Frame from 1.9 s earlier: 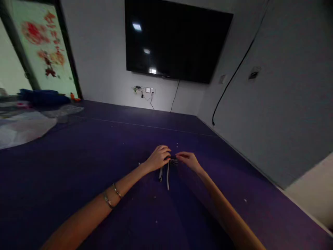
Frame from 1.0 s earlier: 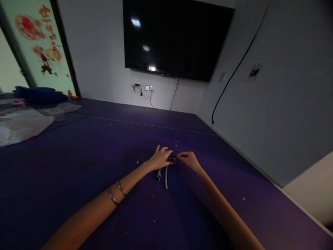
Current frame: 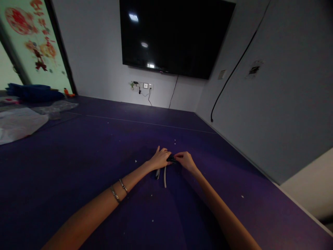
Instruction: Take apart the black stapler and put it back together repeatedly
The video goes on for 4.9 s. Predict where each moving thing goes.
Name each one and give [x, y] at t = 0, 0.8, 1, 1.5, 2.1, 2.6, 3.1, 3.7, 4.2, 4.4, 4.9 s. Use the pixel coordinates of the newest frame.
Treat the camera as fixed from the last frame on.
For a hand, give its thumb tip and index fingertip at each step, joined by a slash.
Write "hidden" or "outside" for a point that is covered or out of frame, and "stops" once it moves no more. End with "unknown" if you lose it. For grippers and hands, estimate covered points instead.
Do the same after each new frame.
black and silver stapler body: [157, 173] [157, 173] [157, 173] [157, 174] [157, 165] [168, 163] [208, 167] [217, 174] [227, 184] stops
long curved white strip: [165, 174] [165, 174] [165, 174] [165, 174] [165, 174] [165, 174] [165, 174] [167, 170] [180, 165] [187, 165] [222, 165]
left hand: [172, 163]/[172, 155] [172, 164]/[173, 156] [172, 162]/[173, 155] [163, 163]/[159, 162] [160, 170]/[157, 168] [168, 164]/[165, 164] [171, 170]/[166, 171] [166, 171]/[163, 172] [177, 166]/[174, 167] [184, 170]/[180, 169] [174, 159]/[173, 155]
right hand: [176, 157]/[173, 157] [178, 156]/[175, 156] [179, 156]/[177, 155] [179, 156]/[176, 154] [174, 156]/[172, 154] [168, 158]/[168, 157] [203, 162]/[204, 163] [216, 171]/[216, 172] [184, 158]/[184, 154] [182, 159]/[182, 156] [218, 162]/[217, 162]

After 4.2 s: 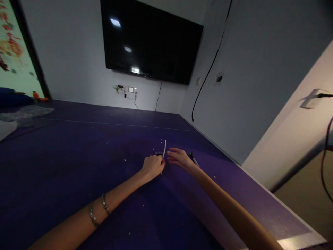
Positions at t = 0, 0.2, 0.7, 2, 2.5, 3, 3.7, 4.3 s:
long curved white strip: [163, 156] [169, 154] [199, 155] [202, 164] [198, 160] stops
bunch of small dark metal parts: [159, 154] [159, 154] [159, 154] [159, 154] [170, 164] [194, 158] [207, 161] [205, 160]
left hand: [163, 160]/[160, 162] [169, 162]/[165, 162] [160, 155]/[160, 152] [159, 159]/[161, 150] [170, 168]/[174, 151] [166, 166]/[168, 150] [155, 164]/[156, 152] [151, 162]/[151, 152]
right hand: [168, 153]/[168, 149] [167, 153]/[167, 151] [197, 153]/[196, 155] [194, 155]/[193, 155] [174, 170]/[172, 160] [198, 164]/[195, 156] [211, 164]/[206, 157] [208, 159]/[205, 152]

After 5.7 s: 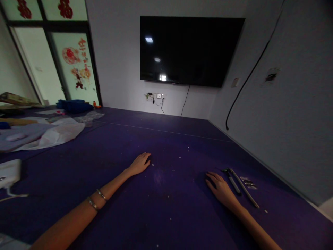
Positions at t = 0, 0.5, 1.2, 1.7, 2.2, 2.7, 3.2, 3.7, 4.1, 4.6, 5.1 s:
black and silver stapler body: [233, 182] [233, 182] [233, 182] [233, 180] [233, 179] [233, 179] [221, 167] [197, 163] [192, 165] [172, 165] [171, 166]
left hand: [150, 161]/[151, 155] [150, 161]/[151, 156] [150, 161]/[151, 157] [149, 161]/[151, 157] [150, 161]/[151, 157] [150, 159]/[151, 156] [177, 154]/[178, 155] [198, 159]/[196, 166] [193, 161]/[189, 169] [172, 160]/[168, 165] [174, 161]/[168, 161]
right hand: [207, 181]/[204, 175] [207, 181]/[205, 175] [207, 181]/[205, 174] [222, 173]/[219, 168] [235, 185]/[232, 184] [236, 186]/[231, 183] [221, 172]/[218, 170] [200, 167]/[196, 169] [193, 170]/[189, 169] [225, 179]/[220, 178] [242, 189]/[239, 190]

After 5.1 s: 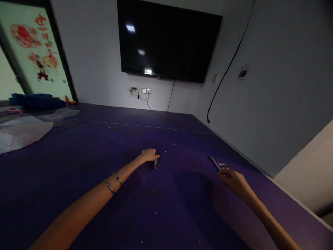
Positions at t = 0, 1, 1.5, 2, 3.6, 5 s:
long curved white strip: [217, 166] [184, 163] [171, 161] [165, 163] stops
left hand: [160, 156]/[155, 156] [158, 161]/[153, 166] stops

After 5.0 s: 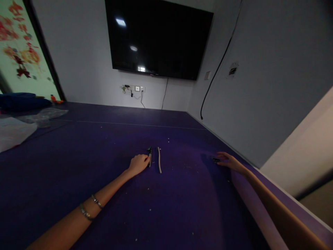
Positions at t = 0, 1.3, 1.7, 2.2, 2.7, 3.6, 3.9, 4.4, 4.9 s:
bunch of small dark metal parts: [216, 160] [170, 155] stops
left hand: [150, 157]/[148, 163] [150, 157]/[148, 163] [150, 157]/[148, 163] [150, 157]/[148, 163] [147, 154]/[146, 160] [130, 150]/[129, 147] [130, 150]/[129, 147] [130, 150]/[129, 147] [141, 150]/[139, 153]
right hand: [217, 163]/[216, 154] [169, 160]/[167, 149] [169, 160]/[167, 150] [168, 160]/[167, 150] [172, 154]/[171, 147] [185, 156]/[184, 152] stops

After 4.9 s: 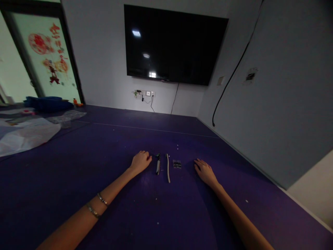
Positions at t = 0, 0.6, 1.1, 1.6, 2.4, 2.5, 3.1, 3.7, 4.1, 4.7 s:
black and silver stapler body: [158, 165] [159, 167] [157, 165] [152, 163] [151, 163] [151, 163] [151, 164] [149, 165] [149, 166] [151, 159]
left hand: [150, 156]/[148, 158] [161, 160]/[158, 159] [164, 158]/[160, 164] [155, 155]/[156, 161] [155, 152]/[155, 160] [154, 153]/[155, 160] [154, 156]/[155, 161] [153, 158]/[153, 161] [153, 157]/[153, 161] [156, 149]/[156, 156]

